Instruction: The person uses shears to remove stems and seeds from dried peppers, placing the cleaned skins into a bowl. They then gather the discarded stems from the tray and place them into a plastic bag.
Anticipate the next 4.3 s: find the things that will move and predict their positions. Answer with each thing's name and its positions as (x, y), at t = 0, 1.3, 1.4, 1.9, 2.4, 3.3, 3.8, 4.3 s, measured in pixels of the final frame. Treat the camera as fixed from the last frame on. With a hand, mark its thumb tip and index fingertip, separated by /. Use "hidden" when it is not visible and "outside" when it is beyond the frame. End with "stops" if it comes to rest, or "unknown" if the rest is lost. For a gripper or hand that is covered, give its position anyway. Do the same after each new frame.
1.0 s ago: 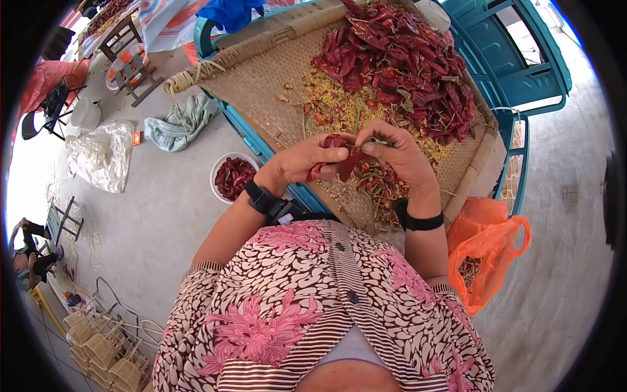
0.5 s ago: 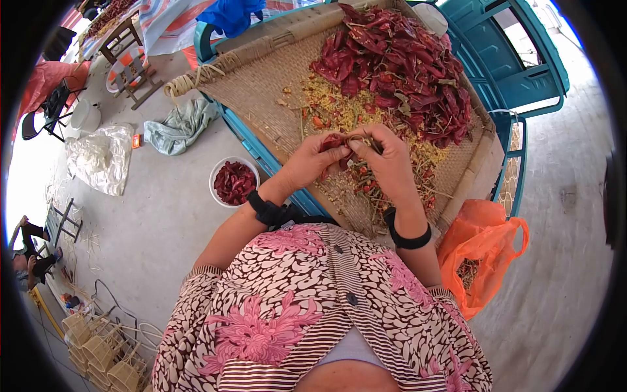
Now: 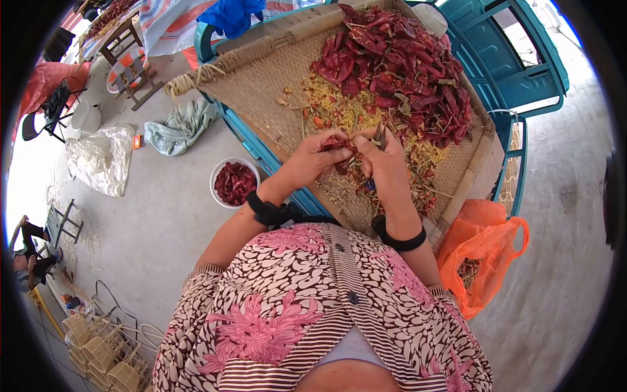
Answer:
small blue-handled shears: (377, 147) (428, 182) (431, 186) (432, 180) (423, 202) (471, 238) (467, 230) (461, 221)
handful of dried red pepper skins: (337, 151) (218, 180) (223, 178) (238, 181) stops
bunch of pepper stems: (384, 200) (384, 200) (384, 200) (384, 200) (414, 190) (497, 205) (478, 266) (474, 264)
left hand: (352, 150)/(353, 147) (220, 170)/(220, 167) (224, 170)/(224, 167) (233, 178)/(233, 173) (232, 188)/(234, 183) (321, 180)/(337, 170) (319, 110)/(325, 101) (323, 74)/(336, 69)
right hand: (358, 139)/(359, 139) (417, 180)/(424, 180) (420, 183)/(426, 182) (429, 178)/(437, 175) (411, 200)/(428, 187) (488, 205)/(488, 199) (488, 258)/(502, 252) (453, 205)/(460, 196)

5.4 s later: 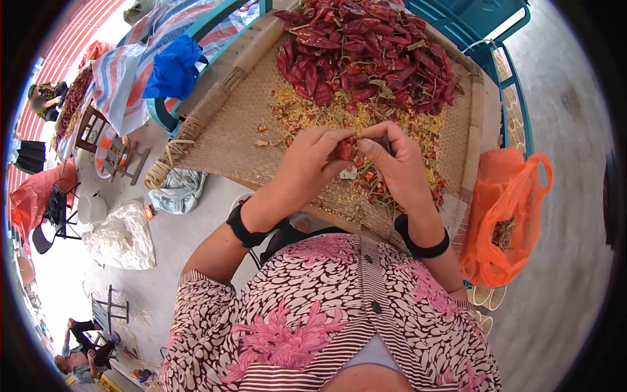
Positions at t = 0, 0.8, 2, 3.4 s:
small blue-handled shears: (385, 147) (373, 178) hidden (379, 134)
dried red pepper: (344, 151) (335, 169) (316, 151) (337, 143)
dried red pepper: hidden hidden (323, 92) (349, 126)
left hand: (341, 165)/(350, 131) (350, 162)/(351, 166) (330, 150)/(325, 146) (346, 145)/(342, 120)
right hand: (362, 144)/(361, 141) (362, 147)/(368, 148) (335, 106)/(329, 96) (357, 134)/(356, 129)

